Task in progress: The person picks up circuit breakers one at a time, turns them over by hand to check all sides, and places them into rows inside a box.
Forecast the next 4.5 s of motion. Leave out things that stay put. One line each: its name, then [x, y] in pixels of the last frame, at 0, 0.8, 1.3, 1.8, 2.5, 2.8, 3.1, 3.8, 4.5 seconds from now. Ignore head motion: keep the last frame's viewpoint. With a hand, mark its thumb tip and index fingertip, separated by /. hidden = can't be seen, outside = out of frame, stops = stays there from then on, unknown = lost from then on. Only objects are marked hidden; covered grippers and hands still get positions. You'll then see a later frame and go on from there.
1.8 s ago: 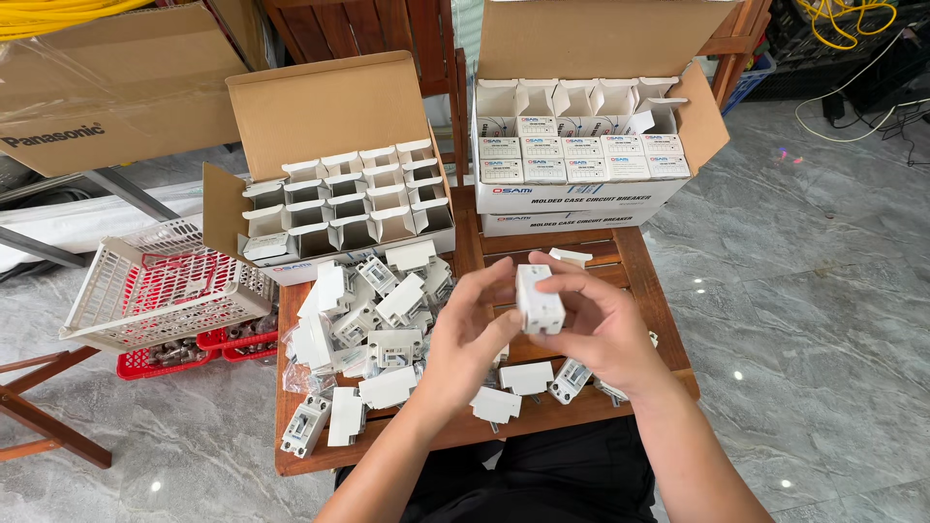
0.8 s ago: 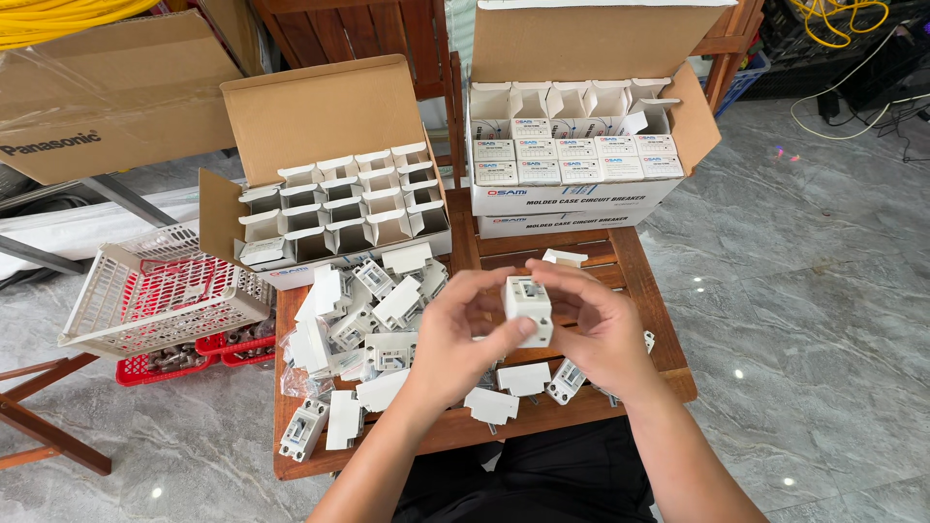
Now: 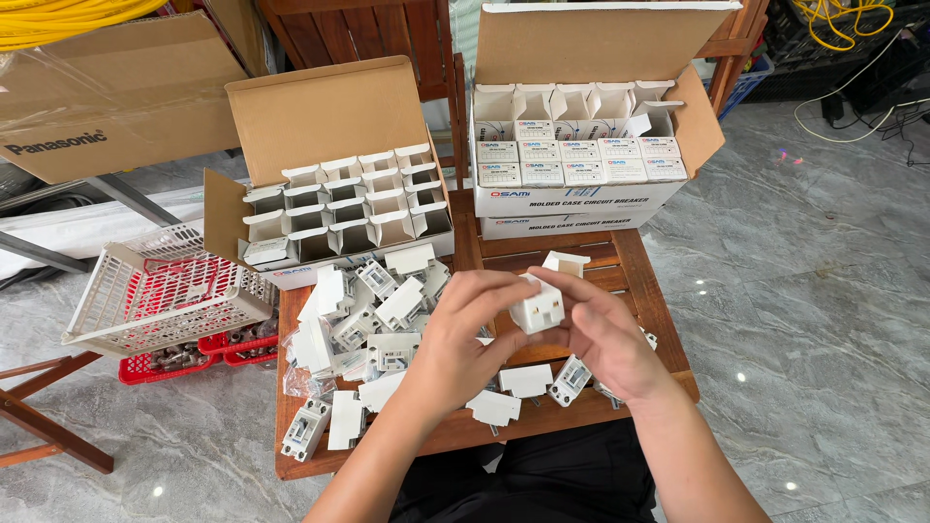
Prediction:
white circuit breaker: [536, 304] [536, 304] [538, 310] [530, 299] [519, 314] [525, 312] [534, 306] [514, 323] [529, 311]
left hand: [534, 330]/[537, 286] [537, 331]/[528, 273] [516, 309]/[507, 264] [532, 331]/[513, 269] [494, 306]/[500, 268] [492, 303]/[525, 289] [512, 313]/[521, 293] [530, 328]/[515, 292] [497, 313]/[520, 290]
right hand: [576, 312]/[533, 273] [547, 343]/[531, 279] [528, 367]/[532, 276] [533, 352]/[534, 277] [532, 328]/[542, 297] [550, 310]/[547, 284] [522, 333]/[548, 267] [526, 343]/[535, 304] [517, 340]/[545, 272]

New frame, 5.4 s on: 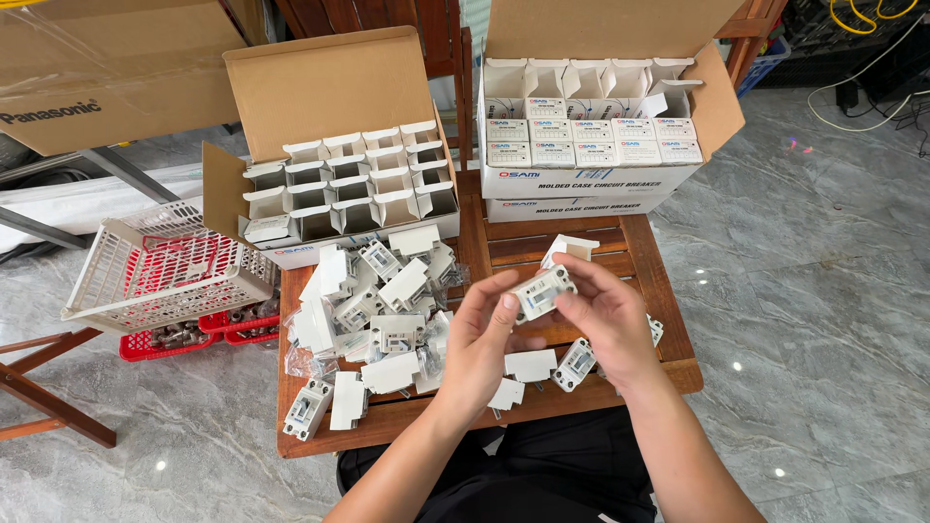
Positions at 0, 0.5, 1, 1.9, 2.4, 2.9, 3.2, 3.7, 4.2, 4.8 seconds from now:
white circuit breaker: [542, 293] [541, 295] [545, 281] [602, 280] [583, 260] [582, 249] [585, 254] [573, 258] stops
small white product box: [570, 251] [570, 251] [570, 251] [565, 258] [552, 269] [559, 255] [564, 257] [566, 256] [564, 260] [564, 263]
left hand: [511, 297]/[519, 274] [542, 319]/[524, 267] [521, 289]/[537, 303] [541, 279]/[552, 263] [553, 286]/[556, 258] [551, 277]/[555, 240] [551, 275]/[555, 241] [550, 275]/[554, 252] [458, 274]/[466, 267] [482, 261]/[476, 264]
right hand: [555, 299]/[556, 255] [555, 319]/[551, 263] [580, 293]/[567, 265] [599, 303]/[615, 266] [589, 265]/[590, 241] [582, 265]/[592, 233] [585, 274]/[590, 237] [578, 274]/[579, 263] [589, 276]/[581, 258] [596, 316]/[587, 307]

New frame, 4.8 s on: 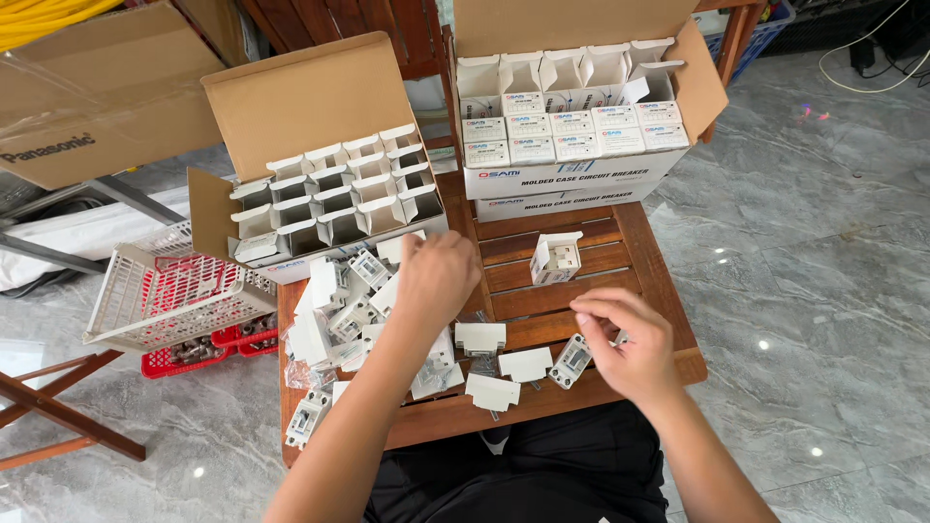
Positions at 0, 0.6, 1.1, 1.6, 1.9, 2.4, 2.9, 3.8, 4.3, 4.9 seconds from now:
small clear bag of screws: hidden [524, 305] [505, 321] [505, 314] [507, 318] [504, 323] [505, 331] [519, 332] hidden hidden
left hand: [470, 263]/[463, 267] [522, 318]/[520, 291] [489, 336]/[493, 303] [499, 337]/[503, 334] [494, 339]/[499, 335] [492, 326]/[500, 309] [502, 344]/[501, 307] [509, 342]/[512, 321] [557, 254]/[537, 229] [527, 257]/[537, 243]
right hand: [582, 313]/[571, 305] [537, 312]/[532, 305] [507, 336]/[518, 298] [516, 328]/[531, 306] [519, 331]/[534, 316] [518, 329]/[518, 312] [517, 339]/[520, 332] [521, 340]/[518, 318] [580, 267]/[575, 263] [550, 259]/[548, 259]

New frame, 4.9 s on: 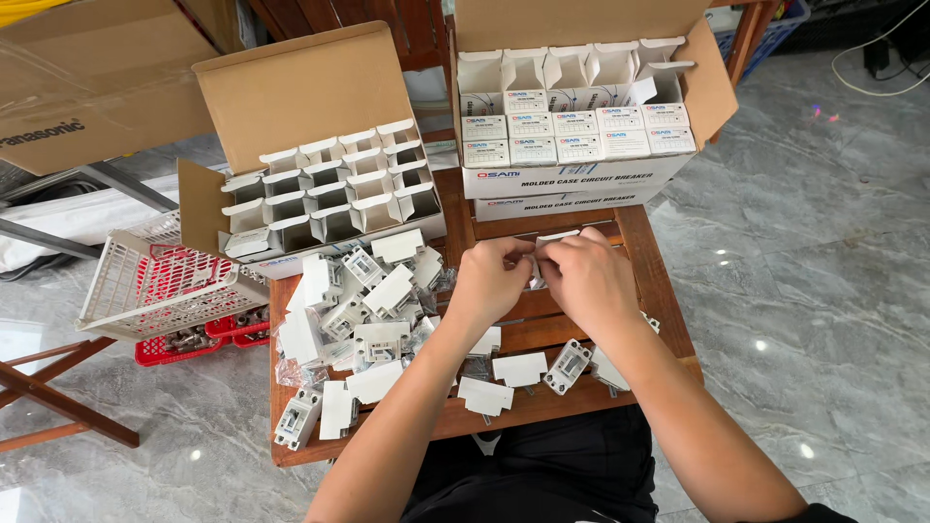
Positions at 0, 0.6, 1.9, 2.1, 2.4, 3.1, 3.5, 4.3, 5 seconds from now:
small white product box: [541, 264] [542, 263] [553, 264] [553, 264] [553, 264] [571, 219] [586, 73] [578, 79] [566, 103]
left hand: [524, 262]/[535, 248] [525, 264]/[527, 248] [536, 263]/[545, 244] [536, 264]/[543, 258] [536, 273]/[542, 272] [529, 334]/[536, 321] [523, 372]/[528, 367] [521, 381]/[528, 371] [520, 386]/[524, 381]
right hand: [547, 265]/[545, 264] [552, 263]/[555, 260] [570, 266]/[566, 256] [570, 269]/[561, 258] [571, 274]/[564, 267] [592, 240]/[589, 197] [608, 94]/[600, 51] [590, 90]/[575, 54] [568, 104]/[555, 96]

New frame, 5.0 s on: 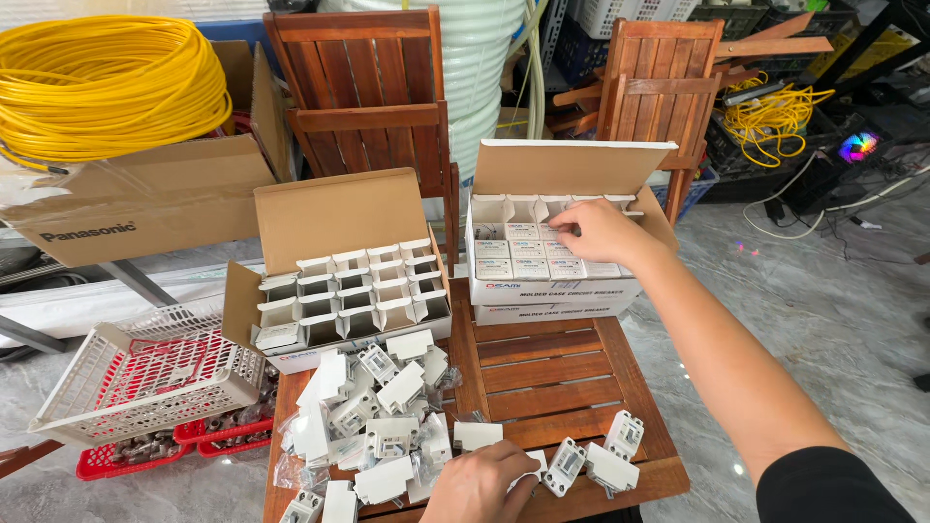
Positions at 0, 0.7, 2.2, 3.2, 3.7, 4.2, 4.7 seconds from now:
small white product box: hidden [625, 223] [539, 359] stops
white circuit breaker: [410, 346] [410, 346] hidden [517, 389] [532, 405] [545, 419] [545, 418]
left hand: [530, 476]/[533, 471] [602, 342]/[605, 347] [417, 361]/[414, 334] [541, 418]/[512, 392] [529, 422]/[520, 396] [536, 449]/[543, 371] [539, 434]/[546, 397]
right hand: [560, 234]/[549, 227] [638, 214]/[636, 214] [590, 389]/[590, 360] [546, 420]/[539, 385] [537, 435]/[538, 388] [552, 444]/[542, 386] [577, 426]/[546, 369]

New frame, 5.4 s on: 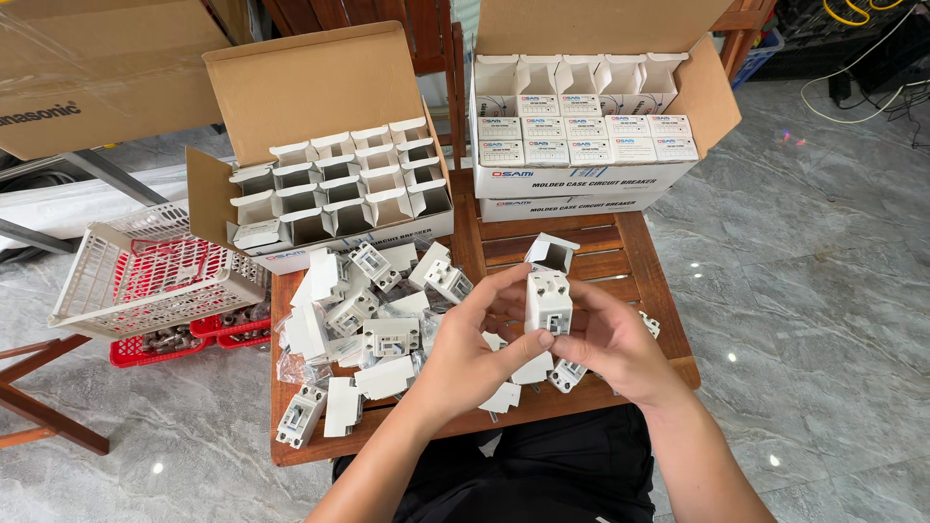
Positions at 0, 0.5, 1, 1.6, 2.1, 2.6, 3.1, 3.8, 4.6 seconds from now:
white circuit breaker: [548, 302] [541, 311] [548, 318] [549, 314] [546, 320] [552, 321] [553, 325] [546, 325] [543, 337]
left hand: [551, 339]/[527, 270] [551, 351]/[533, 279] [556, 340]/[554, 282] [546, 349]/[536, 275] [559, 349]/[558, 317] [557, 348]/[560, 342] [573, 348]/[562, 298] [563, 351]/[558, 300] [559, 361]/[557, 301]
right hand: [550, 350]/[544, 287] [555, 328]/[550, 274] [544, 349]/[549, 288] [543, 369]/[554, 275] [534, 371]/[545, 279] [543, 370]/[554, 288] [546, 370]/[554, 289] [543, 376]/[549, 287] [538, 389]/[541, 300]

